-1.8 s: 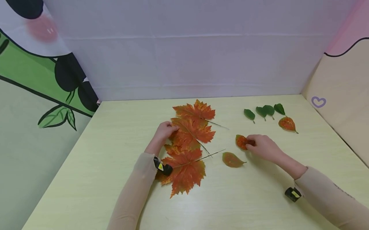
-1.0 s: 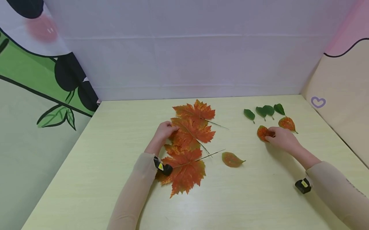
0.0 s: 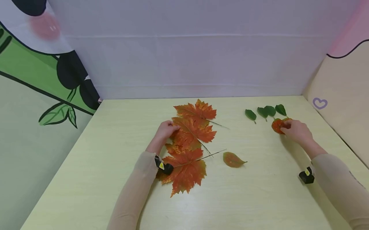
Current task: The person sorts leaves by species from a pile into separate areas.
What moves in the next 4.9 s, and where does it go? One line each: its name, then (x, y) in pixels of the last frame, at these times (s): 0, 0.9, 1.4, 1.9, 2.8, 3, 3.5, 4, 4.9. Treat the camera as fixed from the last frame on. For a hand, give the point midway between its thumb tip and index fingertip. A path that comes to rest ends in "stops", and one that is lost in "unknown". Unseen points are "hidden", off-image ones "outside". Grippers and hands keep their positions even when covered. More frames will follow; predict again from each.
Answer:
small orange oval leaf: (233, 160) (233, 160) (233, 160) (233, 159) (239, 148) (242, 145) (253, 138) (267, 129) (272, 128)
right hand: (276, 126) (253, 138) (232, 156) (228, 161) (237, 150) (241, 147) (252, 140) (264, 131) (269, 129)

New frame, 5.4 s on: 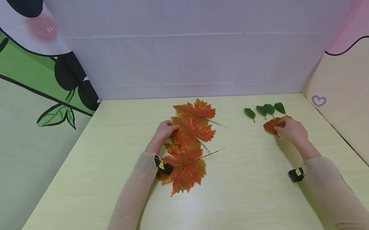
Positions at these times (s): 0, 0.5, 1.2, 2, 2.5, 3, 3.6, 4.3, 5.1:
large orange maple leaf: (196, 111) (196, 111) (196, 111) (195, 111) (197, 111) (205, 112) (211, 113) stops
large orange maple leaf: (191, 131) (191, 131) (191, 131) (191, 131) (191, 131) (191, 132) (182, 128) (150, 116) (135, 119)
left hand: (171, 127) (171, 127) (172, 127) (171, 127) (171, 127) (171, 126) (165, 121) (135, 108) (119, 111)
right hand: (270, 126) (265, 120) (224, 116) (203, 110) (203, 113) (212, 111) (217, 115) (219, 117) (219, 118)

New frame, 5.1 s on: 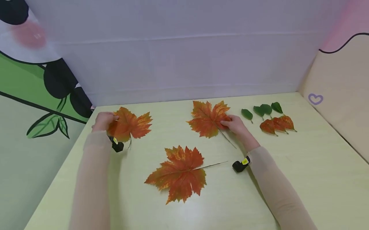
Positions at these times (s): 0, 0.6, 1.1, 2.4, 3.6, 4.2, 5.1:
large orange maple leaf: (179, 173) (179, 173) (179, 173) (179, 173) (176, 159) (172, 147) (164, 122)

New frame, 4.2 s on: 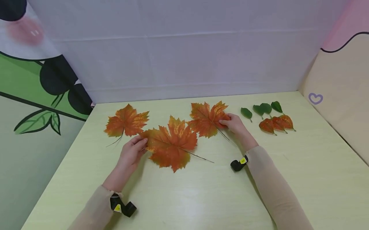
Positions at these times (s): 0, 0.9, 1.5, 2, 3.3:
large orange maple leaf: (171, 144) (163, 120) (165, 118) stops
left hand: (143, 137) (144, 100) (152, 100) (156, 98) (155, 102)
right hand: (216, 118) (215, 120) (215, 120) (215, 119) (210, 113)

